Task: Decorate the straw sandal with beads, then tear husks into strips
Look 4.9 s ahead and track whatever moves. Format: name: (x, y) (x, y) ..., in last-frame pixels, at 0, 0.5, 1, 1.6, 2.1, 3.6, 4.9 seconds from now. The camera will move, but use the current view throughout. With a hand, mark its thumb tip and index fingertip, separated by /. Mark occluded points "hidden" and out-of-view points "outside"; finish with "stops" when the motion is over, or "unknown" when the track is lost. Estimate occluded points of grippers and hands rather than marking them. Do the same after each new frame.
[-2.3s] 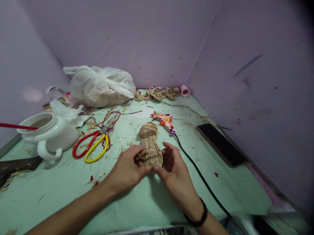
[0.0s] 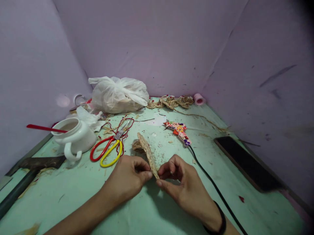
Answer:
woven straw sandal: (147, 155) (149, 152) (152, 161) (152, 170) stops
left hand: (151, 173)/(152, 176) (155, 174)/(159, 175) (144, 154)/(142, 163) (149, 168)/(147, 176) (154, 173)/(147, 181) (152, 169)/(146, 178) (152, 170)/(144, 178)
right hand: (158, 181)/(169, 176) (163, 177)/(158, 173) (171, 163)/(167, 163) (165, 171)/(160, 158) (165, 172)/(160, 169) (171, 163)/(168, 157) (166, 165)/(161, 166)

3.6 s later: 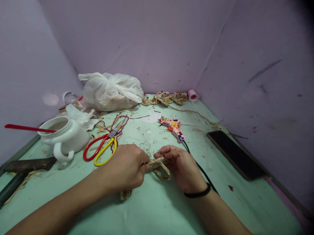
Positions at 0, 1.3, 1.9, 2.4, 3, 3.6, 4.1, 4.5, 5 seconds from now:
woven straw sandal: (150, 167) (148, 167) (144, 164) (152, 171) (150, 171) (153, 170) (161, 167) (148, 161) (145, 160)
left hand: (146, 165)/(140, 174) (146, 166)/(138, 174) (146, 148)/(145, 154) (144, 153)/(145, 151) (142, 151)/(140, 149) (136, 153)/(141, 137) (139, 171)/(152, 143) (139, 171)/(145, 151) (137, 168)/(141, 163)
right hand: (165, 158)/(161, 152) (160, 161)/(155, 162) (163, 146)/(153, 142) (159, 146)/(151, 147) (155, 153)/(151, 146) (158, 149)/(153, 145) (150, 152)/(147, 156) (149, 175)/(150, 164) (149, 167)/(149, 165)

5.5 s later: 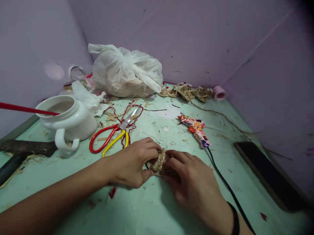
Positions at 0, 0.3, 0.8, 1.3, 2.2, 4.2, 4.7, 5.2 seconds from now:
woven straw sandal: (161, 163) (167, 161) (172, 162) (170, 166) (165, 166) (165, 166) (165, 166) (152, 152)
left hand: (153, 172)/(159, 169) (152, 174)/(158, 169) (152, 171)/(152, 173) (146, 173)/(154, 170) (146, 154)/(140, 163) unknown
right hand: (167, 173)/(162, 166) (165, 177)/(161, 176) (164, 175)/(162, 179) (180, 184)/(177, 169) (256, 200)/(251, 219) unknown

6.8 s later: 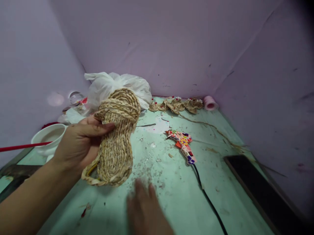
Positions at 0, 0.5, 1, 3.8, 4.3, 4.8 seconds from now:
woven straw sandal: (116, 137) (139, 168) (139, 160) (149, 164) stops
colorful patterned glue gun: (182, 144) (182, 144) (184, 132) (189, 131) stops
clear plastic cup of beads: (80, 103) (80, 103) (80, 103) hidden (90, 104) (144, 133)
crumpled white tissue: (74, 116) (74, 116) (74, 116) (74, 116) (73, 115) (120, 171)
left hand: (115, 124)/(102, 124) (145, 150)/(138, 141) (139, 148)/(134, 142) (107, 150)/(115, 143) unknown
right hand: (126, 220)/(129, 189) (207, 152)/(207, 151) (195, 145)/(194, 139) unknown

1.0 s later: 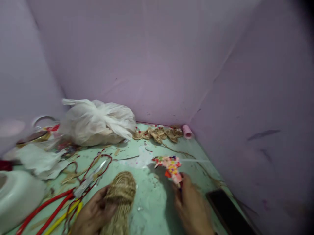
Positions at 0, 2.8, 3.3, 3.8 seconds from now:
woven straw sandal: (119, 208) (132, 215) stops
colorful patterned glue gun: (170, 168) (175, 164) stops
clear plastic cup of beads: (52, 129) hidden (68, 131) (128, 171)
crumpled white tissue: (42, 161) (42, 161) (38, 160) outside
left hand: (119, 197)/(115, 186) (76, 202)/(90, 191) unknown

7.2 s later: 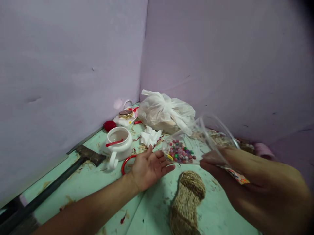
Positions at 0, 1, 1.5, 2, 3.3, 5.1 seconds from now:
clear plastic cup of beads: (199, 145) (176, 175) (173, 183) (169, 172) (175, 177) (168, 172)
left hand: (152, 145)/(169, 148) (157, 150)/(168, 149) (159, 154)/(165, 149) (156, 151)/(162, 144) (158, 150)/(167, 146) (156, 150)/(162, 142)
right hand: (207, 162)/(205, 166) (232, 223)/(212, 207) unknown

